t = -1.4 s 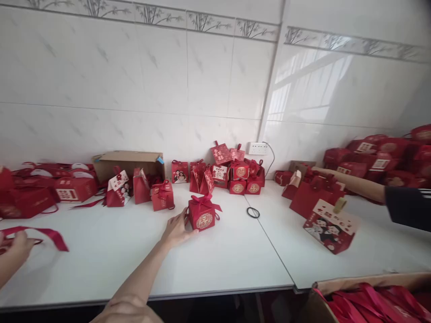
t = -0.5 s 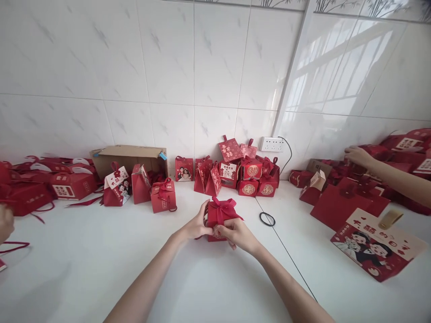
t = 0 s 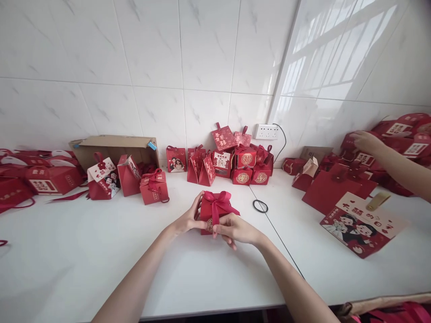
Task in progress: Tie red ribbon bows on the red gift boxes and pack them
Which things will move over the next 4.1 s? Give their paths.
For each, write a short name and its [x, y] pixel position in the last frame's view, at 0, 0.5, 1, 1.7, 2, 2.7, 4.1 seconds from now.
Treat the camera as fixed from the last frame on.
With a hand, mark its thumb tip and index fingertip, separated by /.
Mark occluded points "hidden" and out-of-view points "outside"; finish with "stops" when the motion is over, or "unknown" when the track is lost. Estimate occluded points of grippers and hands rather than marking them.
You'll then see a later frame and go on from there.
right hand: [214, 230]/[218, 243] [222, 197]/[222, 196] [224, 194]/[225, 204] [224, 198]/[224, 208] [223, 200]/[226, 210] [227, 197]/[229, 206] [225, 206]/[227, 193]

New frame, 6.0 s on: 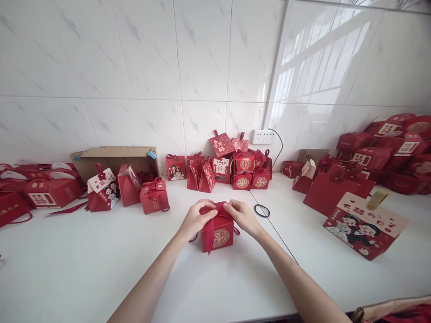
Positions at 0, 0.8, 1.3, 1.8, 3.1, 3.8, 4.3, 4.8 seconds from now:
red gift box with round gold emblem and ribbon bow: [217, 228] [218, 227] [218, 221] [218, 220] [220, 210] [220, 204] [234, 206] [314, 285]
left hand: [216, 210]/[217, 211] [206, 201]/[197, 215] [207, 201]/[198, 214] [206, 202]/[198, 213] [208, 200]/[207, 204] [218, 220]/[220, 222] [184, 199]/[186, 204] [193, 201]/[192, 205]
right hand: [223, 203]/[231, 214] [224, 201]/[231, 214] [227, 200]/[236, 210] [229, 201]/[238, 211] [223, 224]/[230, 186] [218, 221]/[235, 191] [241, 211]/[250, 194] [361, 294]/[300, 281]

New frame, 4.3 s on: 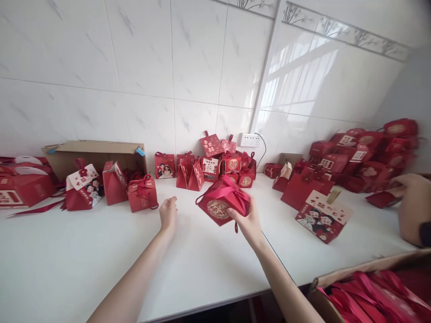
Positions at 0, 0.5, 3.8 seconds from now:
red gift box with round gold emblem and ribbon bow: [223, 202] [285, 261] hidden
right hand: [229, 206]/[237, 191] [315, 262]/[274, 259] unknown

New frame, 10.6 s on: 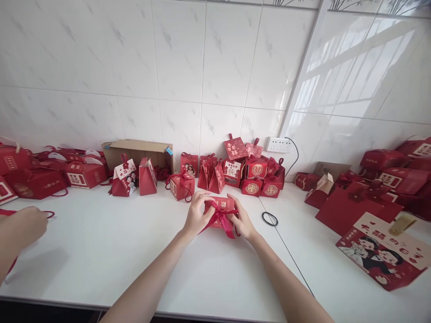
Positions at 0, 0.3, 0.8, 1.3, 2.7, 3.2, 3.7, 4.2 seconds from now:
left hand: [211, 205]/[214, 203] [209, 204]/[211, 204] [212, 210]/[211, 212] [212, 199]/[212, 210] [215, 201]/[211, 213] [213, 204]/[206, 210] stops
right hand: [227, 210]/[226, 194] [226, 210]/[226, 194] [227, 210]/[227, 194] [227, 208]/[227, 194] [227, 208]/[227, 194] [227, 208]/[227, 192] [228, 208]/[228, 207] [231, 201]/[235, 210]

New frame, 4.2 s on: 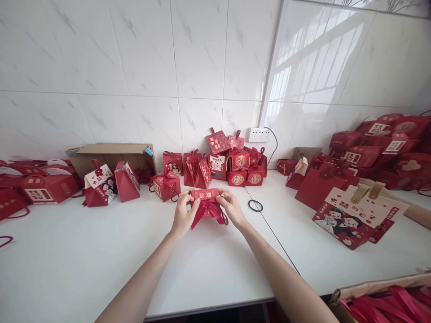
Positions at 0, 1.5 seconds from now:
left hand: [197, 199]/[193, 205] [184, 195]/[185, 196]
right hand: [216, 196]/[221, 203] [206, 218]/[214, 184]

